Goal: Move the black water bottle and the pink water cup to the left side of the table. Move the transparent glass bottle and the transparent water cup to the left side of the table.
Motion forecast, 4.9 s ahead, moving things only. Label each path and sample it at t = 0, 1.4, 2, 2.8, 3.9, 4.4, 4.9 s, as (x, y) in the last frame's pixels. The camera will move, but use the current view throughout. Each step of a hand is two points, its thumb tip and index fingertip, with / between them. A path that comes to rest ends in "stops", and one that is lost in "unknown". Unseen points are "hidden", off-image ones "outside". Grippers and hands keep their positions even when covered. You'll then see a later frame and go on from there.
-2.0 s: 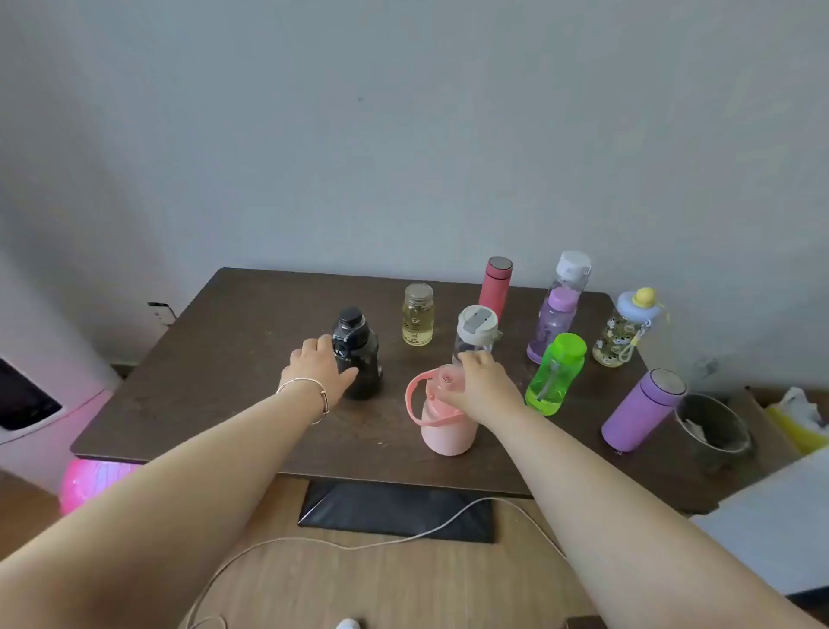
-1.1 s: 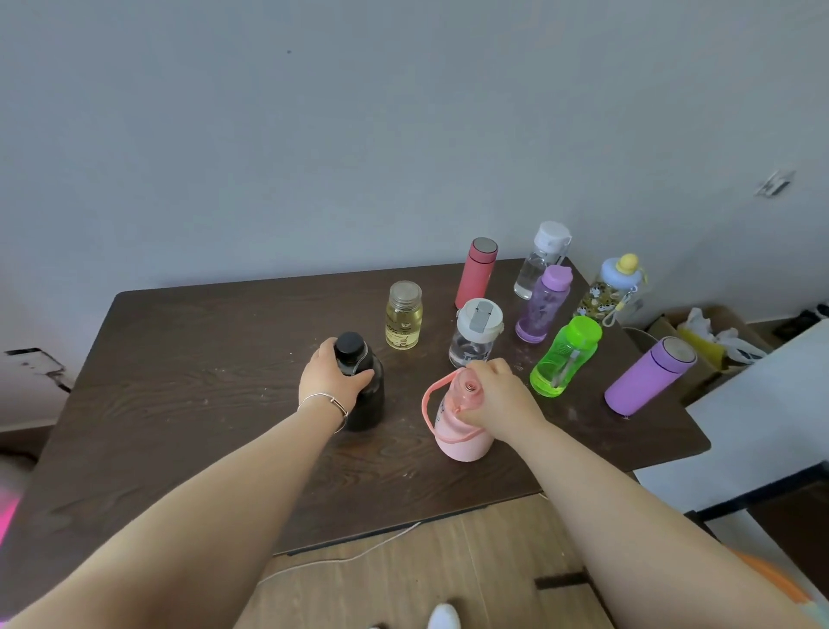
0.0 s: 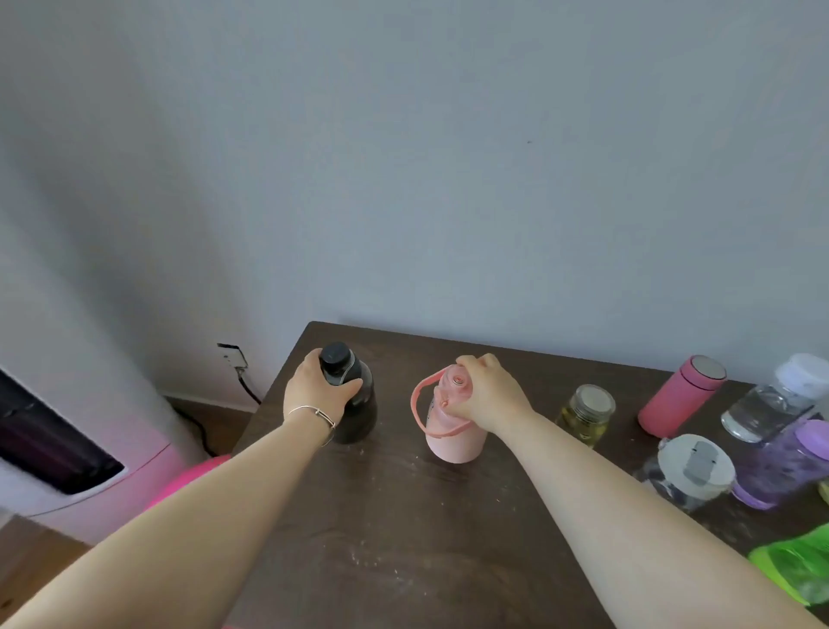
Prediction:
black water bottle: (348, 393) (337, 324) stops
light pink jug cup with handle: (453, 418) (395, 335) (393, 335) (401, 335) stops
glass bottle with metal lid and yellowish drink: (586, 415) (586, 415) (586, 415) (586, 415) (586, 415) (584, 423) (564, 428)
wide clear cup with white and grey lid: (684, 475) (684, 475) (684, 475) (684, 475) (684, 475) (667, 474) (661, 472)
left hand: (359, 380)/(334, 359) (338, 308)/(325, 290) (338, 310)/(320, 271) (377, 369)/(378, 318) (591, 431)/(593, 374) (601, 422)/(584, 390) (586, 425)/(568, 402)
right hand: (439, 400)/(457, 363) (384, 319)/(403, 295) (384, 321)/(403, 294) (440, 374)/(459, 333) (675, 480)/(717, 448) (660, 471)/(713, 444) (653, 468)/(704, 438)

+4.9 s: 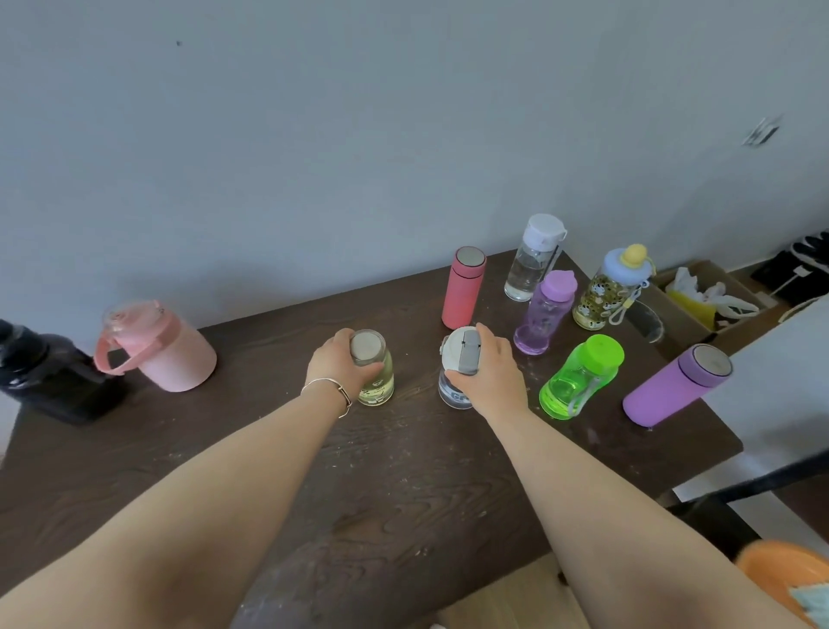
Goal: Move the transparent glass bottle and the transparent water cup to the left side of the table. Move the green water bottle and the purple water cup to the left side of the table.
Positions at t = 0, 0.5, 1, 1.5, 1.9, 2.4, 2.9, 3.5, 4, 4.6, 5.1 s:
glass bottle with metal lid and yellowish drink: (372, 368) (265, 415) (93, 454) (56, 455) (65, 452) (82, 441) (66, 434) stops
wide clear cup with white and grey lid: (460, 368) (369, 377) (212, 408) (144, 420) (138, 424) (140, 422) stops
purple thermos cup with steel top: (676, 385) (676, 385) (676, 385) (676, 385) (676, 385) (676, 385) (676, 385) (676, 385) (676, 385) (676, 385) (659, 386)
left hand: (382, 362)/(362, 345) (272, 407)/(242, 396) (68, 450)/(38, 434) (14, 454)/outside (21, 454)/outside (32, 450)/(2, 420) (93, 441)/(61, 378) (355, 443)/(338, 373) (540, 438)/(533, 366) (618, 380)/(604, 316) (615, 385)/(590, 336)
right hand: (447, 374)/(479, 326) (354, 389)/(379, 328) (174, 424)/(208, 355) (101, 436)/(134, 373) (96, 440)/(128, 381) (109, 441)/(131, 375) (164, 430)/(175, 369) (444, 430)/(460, 374) (624, 451)/(646, 399) (697, 393)/(744, 349) (671, 373)/(722, 361)

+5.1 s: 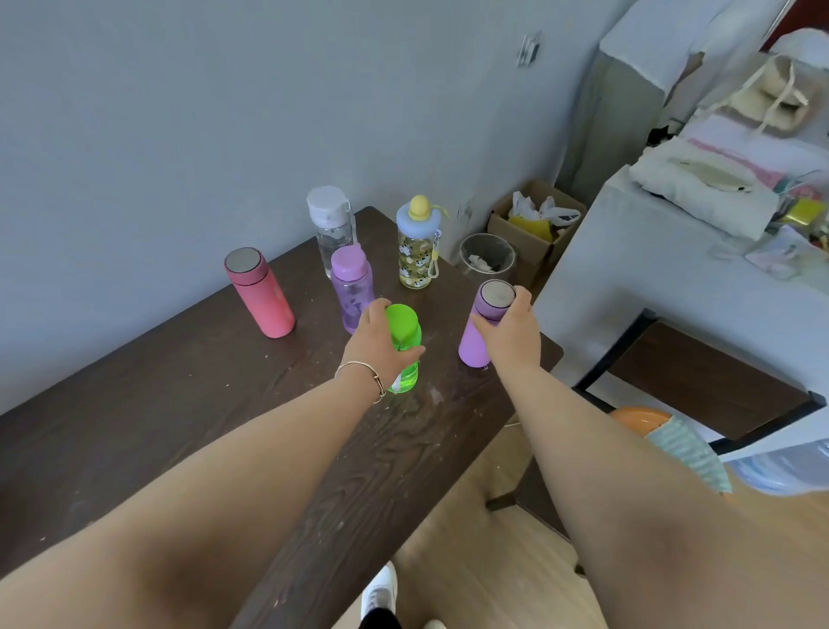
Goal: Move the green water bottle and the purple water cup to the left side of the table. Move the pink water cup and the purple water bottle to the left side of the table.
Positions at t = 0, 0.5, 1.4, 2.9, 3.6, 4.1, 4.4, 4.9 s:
green water bottle: (403, 348) (387, 346) (123, 528) outside outside stops
purple thermos cup with steel top: (484, 324) (470, 319) (239, 460) outside outside stops
left hand: (422, 349)/(389, 308) (406, 345)/(369, 311) (92, 576)/outside outside outside outside (100, 493)/(40, 448) (226, 341)/(181, 297)
right hand: (473, 317)/(511, 290) (460, 316)/(498, 288) (179, 519)/(206, 456) outside outside (69, 577)/(63, 510) (260, 442)/(252, 381) (344, 321)/(348, 271)

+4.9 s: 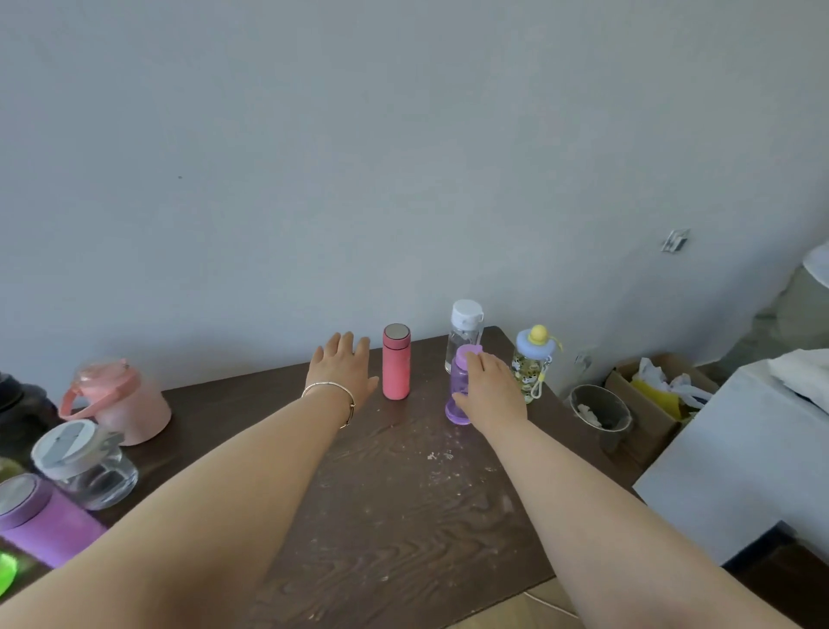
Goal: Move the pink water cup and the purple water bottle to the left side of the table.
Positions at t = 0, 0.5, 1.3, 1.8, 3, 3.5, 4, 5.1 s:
slim pink thermos cup with steel top: (396, 362) (396, 362) (402, 367) (380, 401) outside outside outside outside
translucent purple water bottle: (462, 385) (462, 385) (461, 386) (451, 396) (151, 576) (14, 617) (26, 606) (29, 600)
left hand: (375, 373)/(363, 336) (400, 358)/(394, 327) (406, 361)/(397, 336) (386, 395)/(374, 365) outside outside outside (104, 553)/(100, 483)
right hand: (455, 392)/(470, 358) (454, 373)/(476, 342) (450, 374)/(472, 345) (440, 387)/(460, 353) (78, 605)/(121, 522) outside outside (219, 551)/(249, 487)

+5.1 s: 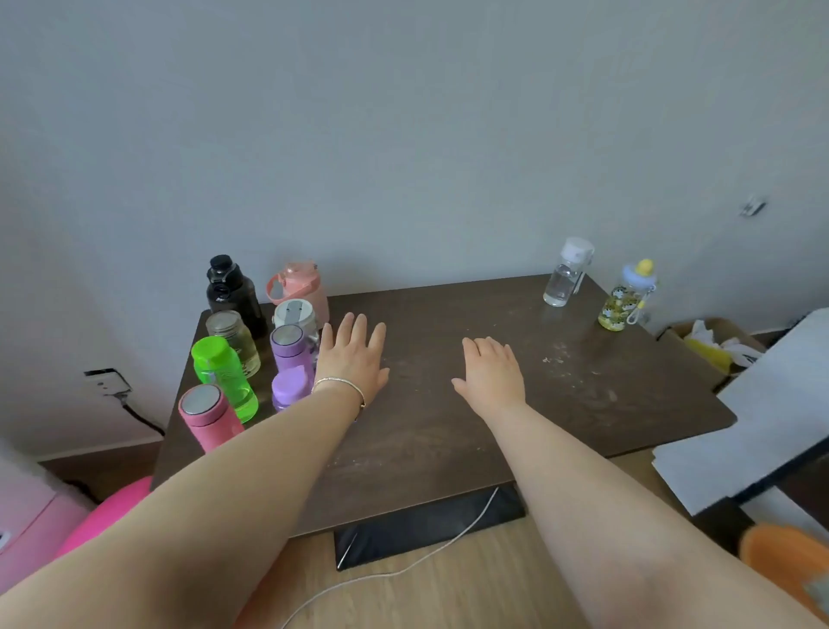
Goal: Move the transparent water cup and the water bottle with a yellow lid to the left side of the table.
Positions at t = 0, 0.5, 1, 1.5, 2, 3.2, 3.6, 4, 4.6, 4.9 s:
tall clear cup with white lid: (569, 271) (569, 271) (569, 271) (569, 271) (573, 270) (550, 318) (498, 370) (413, 420) (254, 471) (222, 481)
patterned bottle with yellow and blue lid: (627, 296) (627, 296) (627, 296) (627, 296) (623, 300) (616, 320) (564, 355) (488, 393) (352, 441) (320, 460)
left hand: (386, 365)/(378, 320) (542, 352)/(521, 311) (611, 298)/(589, 266) (597, 268)/(577, 243) (594, 257)/(568, 236) (578, 305)/(544, 278) (533, 356)/(486, 327) (442, 407)/(391, 378) (269, 465)/(213, 429) (231, 476)/(177, 440)
right hand: (453, 376)/(468, 338) (601, 352)/(615, 322) (673, 317)/(692, 301) (642, 282)/(665, 270) (622, 288)/(648, 269) (623, 315)/(643, 284) (574, 354)/(590, 316) (489, 398)/(506, 351) (328, 457)/(362, 396) (289, 480)/(323, 417)

